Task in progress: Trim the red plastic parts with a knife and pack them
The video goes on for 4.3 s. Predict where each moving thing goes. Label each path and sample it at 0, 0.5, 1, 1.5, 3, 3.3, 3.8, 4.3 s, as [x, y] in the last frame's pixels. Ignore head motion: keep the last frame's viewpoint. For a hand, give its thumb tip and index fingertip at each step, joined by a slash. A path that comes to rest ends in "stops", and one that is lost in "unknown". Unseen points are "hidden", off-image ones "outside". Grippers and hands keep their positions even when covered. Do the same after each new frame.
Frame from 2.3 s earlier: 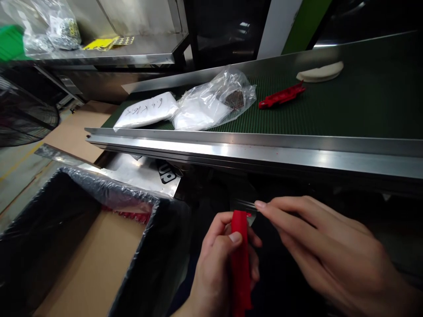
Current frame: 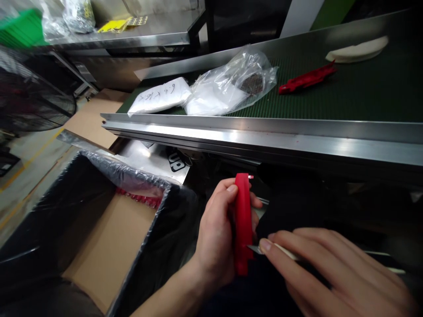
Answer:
red plastic housing part: [243, 224] [239, 214] [250, 233] [249, 232] [255, 239] [258, 245] [254, 243] [254, 247]
cream-handled trimming knife: [317, 260] [321, 265] [309, 233] [319, 203] [358, 194] [366, 196] [367, 201] [365, 206]
left hand: [235, 185]/[246, 190] [228, 178]/[241, 182] [263, 211]/[258, 201] [280, 211]/[261, 204] [289, 217]/[273, 209] [286, 221]/[281, 213] [274, 215]/[285, 209] [272, 215]/[288, 216]
right hand: [292, 265]/[264, 252] [300, 259]/[282, 240] [265, 233]/[263, 236] [296, 213]/[285, 195] [306, 212]/[289, 188] [316, 215]/[301, 192] [312, 220]/[294, 199] [312, 222]/[297, 204]

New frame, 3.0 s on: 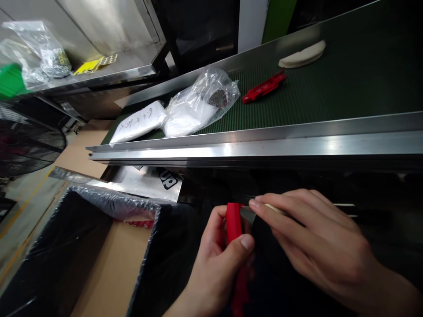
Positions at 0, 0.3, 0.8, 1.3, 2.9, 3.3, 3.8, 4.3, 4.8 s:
red plastic housing part: [237, 257] [237, 264] [233, 263] [232, 268] [219, 214] [250, 99] [257, 114] stops
red plastic housing part: [264, 87] [264, 87] [264, 87] [264, 87] [264, 87] [264, 87] [265, 73] [257, 199] [234, 252]
cream-handled trimming knife: [291, 211] [290, 216] [285, 222] [288, 224] hidden hidden hidden hidden [271, 210]
left hand: [254, 233]/[246, 224] [250, 240]/[249, 230] [239, 236]/[250, 226] [236, 236]/[251, 234] [206, 187]/[223, 180] [262, 101]/[270, 73] [280, 74]/[275, 69] [255, 147]/[262, 146] [219, 215]/[233, 212]
right hand: [278, 221]/[253, 203] [283, 225]/[260, 207] [279, 232]/[254, 216] [279, 233]/[258, 221] unknown

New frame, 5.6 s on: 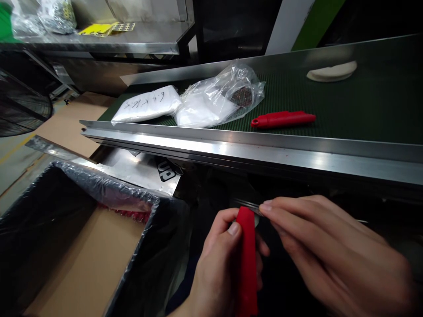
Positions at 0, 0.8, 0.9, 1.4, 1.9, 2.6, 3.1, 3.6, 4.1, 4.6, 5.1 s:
red plastic housing part: [247, 262] [242, 258] [238, 251] [234, 237] [234, 232] [238, 247] [242, 257] [245, 264] [248, 267] [246, 267] [246, 276]
cream-handled trimming knife: [297, 220] [309, 248] [309, 255] [310, 261] [312, 267] [285, 261] [304, 224] [311, 227] [310, 229] [310, 224] [310, 230]
left hand: [236, 221]/[249, 220] [232, 213]/[243, 214] [228, 207]/[241, 207] [227, 197]/[238, 196] [225, 194]/[235, 192] [254, 219]/[245, 214] [250, 210]/[251, 226] [272, 226]/[258, 234] [272, 228]/[260, 236] [273, 234]/[261, 239] [247, 224]/[262, 234]
right hand: [285, 228]/[262, 211] [285, 257]/[257, 242] [285, 261]/[255, 246] unknown

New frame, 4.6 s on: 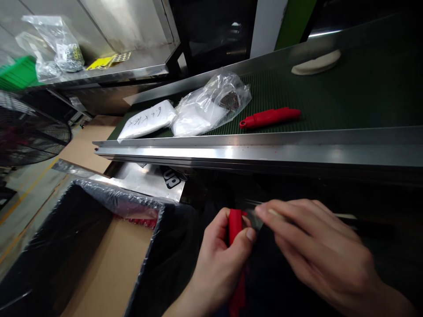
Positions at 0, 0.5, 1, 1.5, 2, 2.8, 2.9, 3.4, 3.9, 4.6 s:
red plastic housing part: [237, 261] [237, 268] [236, 270] [232, 282] [232, 291] [231, 300] [230, 297] [240, 300] [239, 268] [218, 225]
cream-handled trimming knife: [294, 217] [291, 222] [290, 224] [293, 217] [295, 212] [301, 215] [302, 215] [297, 263] [314, 225] [271, 268]
left hand: [258, 228]/[252, 234] [236, 221]/[251, 229] [238, 224]/[253, 234] [232, 222]/[258, 252] [234, 231]/[266, 281] [236, 241]/[282, 284] [235, 239]/[279, 278] [243, 236]/[265, 285] [235, 219]/[258, 225] [202, 192]/[220, 184]
right hand: [285, 224]/[265, 208] [280, 238]/[258, 225] [279, 234]/[258, 222] [284, 241]/[257, 231] [287, 238]/[254, 234] unknown

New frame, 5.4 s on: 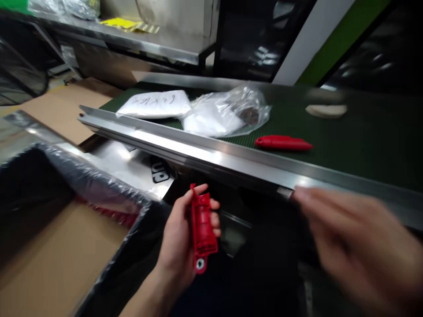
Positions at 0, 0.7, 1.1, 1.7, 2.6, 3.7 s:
red plastic housing part: [203, 227] hidden hidden [207, 225] [248, 212] [237, 222]
cream-handled trimming knife: [317, 204] [341, 163] [349, 149] stops
small clear plastic sleeve: hidden hidden [223, 120] [233, 116] [228, 232] [212, 214]
right hand: [311, 218]/[294, 195] [282, 116]/[283, 111] [224, 124]/[227, 121] [238, 116]/[241, 121] [273, 230]/[268, 224] [261, 252]/[254, 239]

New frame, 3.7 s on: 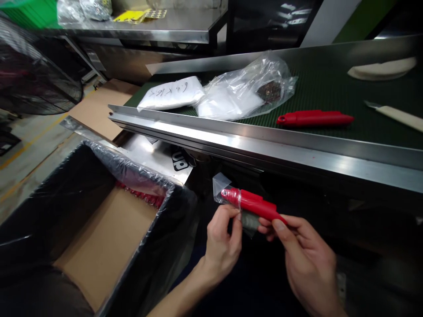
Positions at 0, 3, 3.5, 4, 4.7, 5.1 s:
red plastic housing part: [315, 119] [208, 124] [205, 163] [202, 200] [244, 209] [289, 209]
red plastic housing part: [253, 204] hidden [109, 191] stops
small clear plastic sleeve: hidden hidden [238, 101] [269, 116] [251, 214] [242, 197]
left hand: [238, 217]/[244, 218] [209, 158]/[221, 122] unknown
right hand: [278, 230]/[270, 218] [250, 140]/[230, 122] [239, 103]/[244, 101] [252, 125]/[252, 140] [247, 216]/[243, 210] [325, 237]/[323, 223]

